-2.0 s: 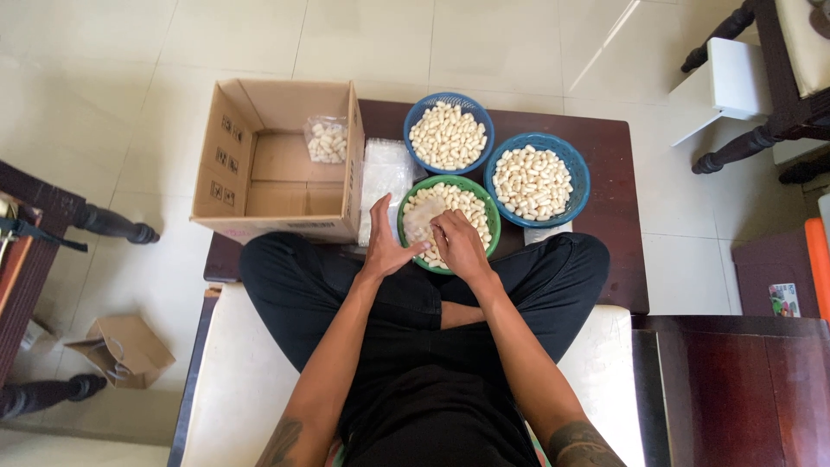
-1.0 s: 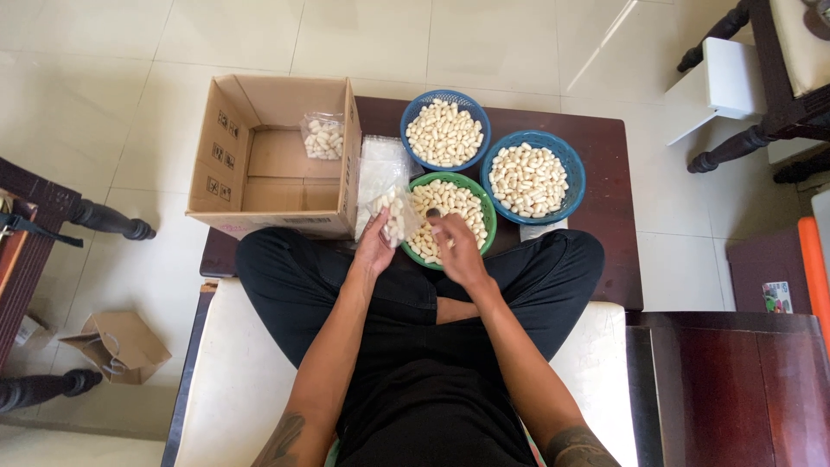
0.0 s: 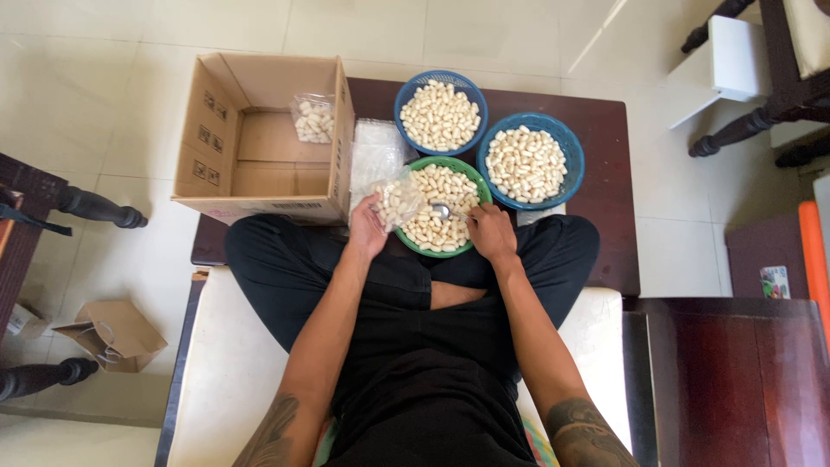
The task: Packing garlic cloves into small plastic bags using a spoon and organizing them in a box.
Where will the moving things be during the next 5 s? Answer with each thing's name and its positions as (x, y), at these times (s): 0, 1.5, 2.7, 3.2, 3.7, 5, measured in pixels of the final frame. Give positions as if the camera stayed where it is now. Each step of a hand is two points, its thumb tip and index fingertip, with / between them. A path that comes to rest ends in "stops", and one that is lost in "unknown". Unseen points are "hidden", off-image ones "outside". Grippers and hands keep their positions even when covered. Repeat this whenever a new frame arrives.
metal spoon: (454, 214) (458, 208) (460, 202) (451, 182) (465, 199) (437, 185)
left hand: (379, 191)/(392, 189) (372, 173)/(393, 185) (373, 172)/(397, 183) (369, 174)/(395, 186) (369, 171)/(388, 185) (377, 174)/(384, 188)
right hand: (470, 218)/(470, 215) (471, 212)/(470, 211) (475, 209)/(474, 205) (470, 193)/(469, 190) (485, 205)/(480, 205) (456, 196)/(453, 193)

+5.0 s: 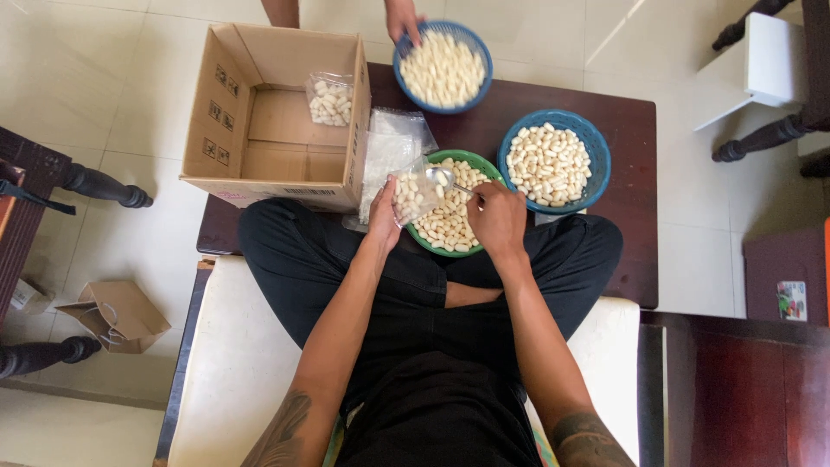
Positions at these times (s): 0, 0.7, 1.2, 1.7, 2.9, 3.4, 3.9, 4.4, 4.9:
metal spoon: (456, 185) (471, 209) stops
left hand: (394, 170)/(400, 185) (396, 165)/(405, 183) (404, 180)/(404, 187) stops
right hand: (476, 199)/(473, 195) (488, 221)/(485, 218) stops

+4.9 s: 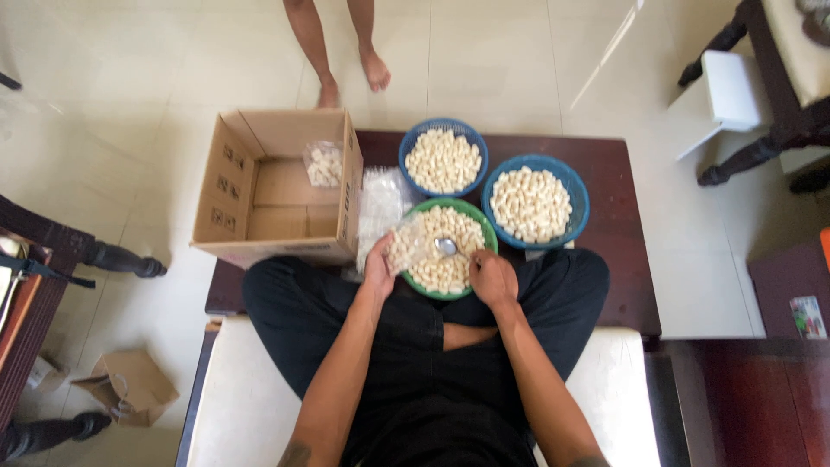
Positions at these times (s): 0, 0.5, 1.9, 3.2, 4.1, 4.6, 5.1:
left hand: (393, 229)/(403, 233) (390, 226)/(404, 232) (382, 221)/(398, 228) stops

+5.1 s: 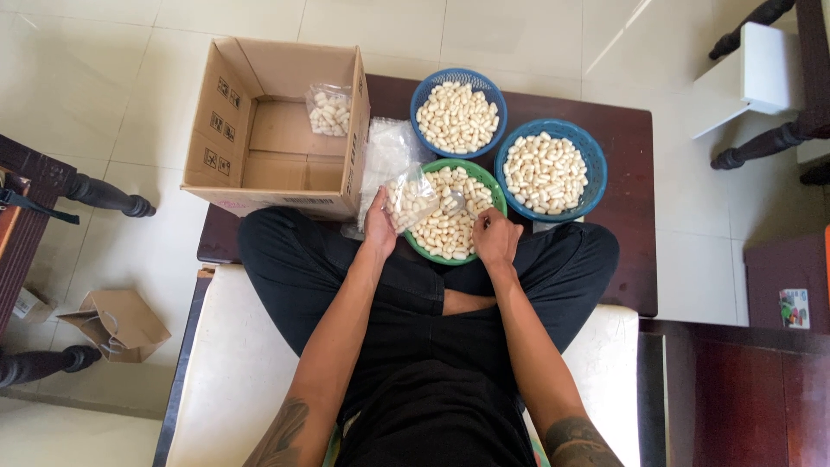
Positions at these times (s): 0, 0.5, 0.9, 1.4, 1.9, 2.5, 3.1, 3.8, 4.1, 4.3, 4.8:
metal spoon: (469, 210) (470, 208) (452, 193) (462, 221) (476, 204) (483, 205) (466, 214) (468, 213) (470, 211) (475, 201) (462, 186)
left hand: (384, 182)/(402, 184) (385, 180)/(405, 187) (383, 170)/(393, 198) (385, 180)/(403, 186) (382, 172)/(394, 198) (383, 182)/(402, 188) (384, 179)/(407, 186) (387, 183)/(404, 186) (396, 185)/(400, 191) stops
right hand: (484, 220)/(481, 220) (486, 217)/(484, 216) (472, 207)/(466, 202) (472, 225)/(469, 223) (492, 213)/(489, 209) (501, 214)/(495, 209) (482, 221)/(480, 220) (480, 221)/(478, 218) (482, 219)/(481, 217) (490, 211)/(488, 207) (480, 203)/(473, 199)

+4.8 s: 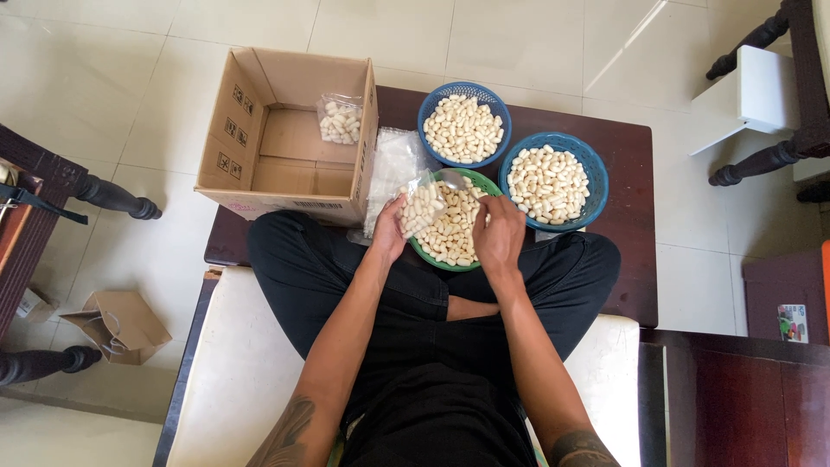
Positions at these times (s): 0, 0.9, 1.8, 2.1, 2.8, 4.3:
small clear plastic bag of garlic cloves: (420, 205) (418, 204) (417, 202) (417, 201) (439, 205) (447, 215)
metal spoon: (467, 191) (466, 218) (460, 198) (480, 197) hidden hidden
left hand: (406, 193)/(402, 200) (401, 193)/(407, 196) (405, 195)/(401, 195) (403, 193)/(404, 194) (420, 209)/(422, 194) (431, 210)/(432, 202)
right hand: (485, 207)/(478, 204) (482, 227)/(478, 224) (481, 209)/(473, 204) (502, 210)/(495, 206) (437, 217)/(448, 208) (467, 210)/(466, 207)

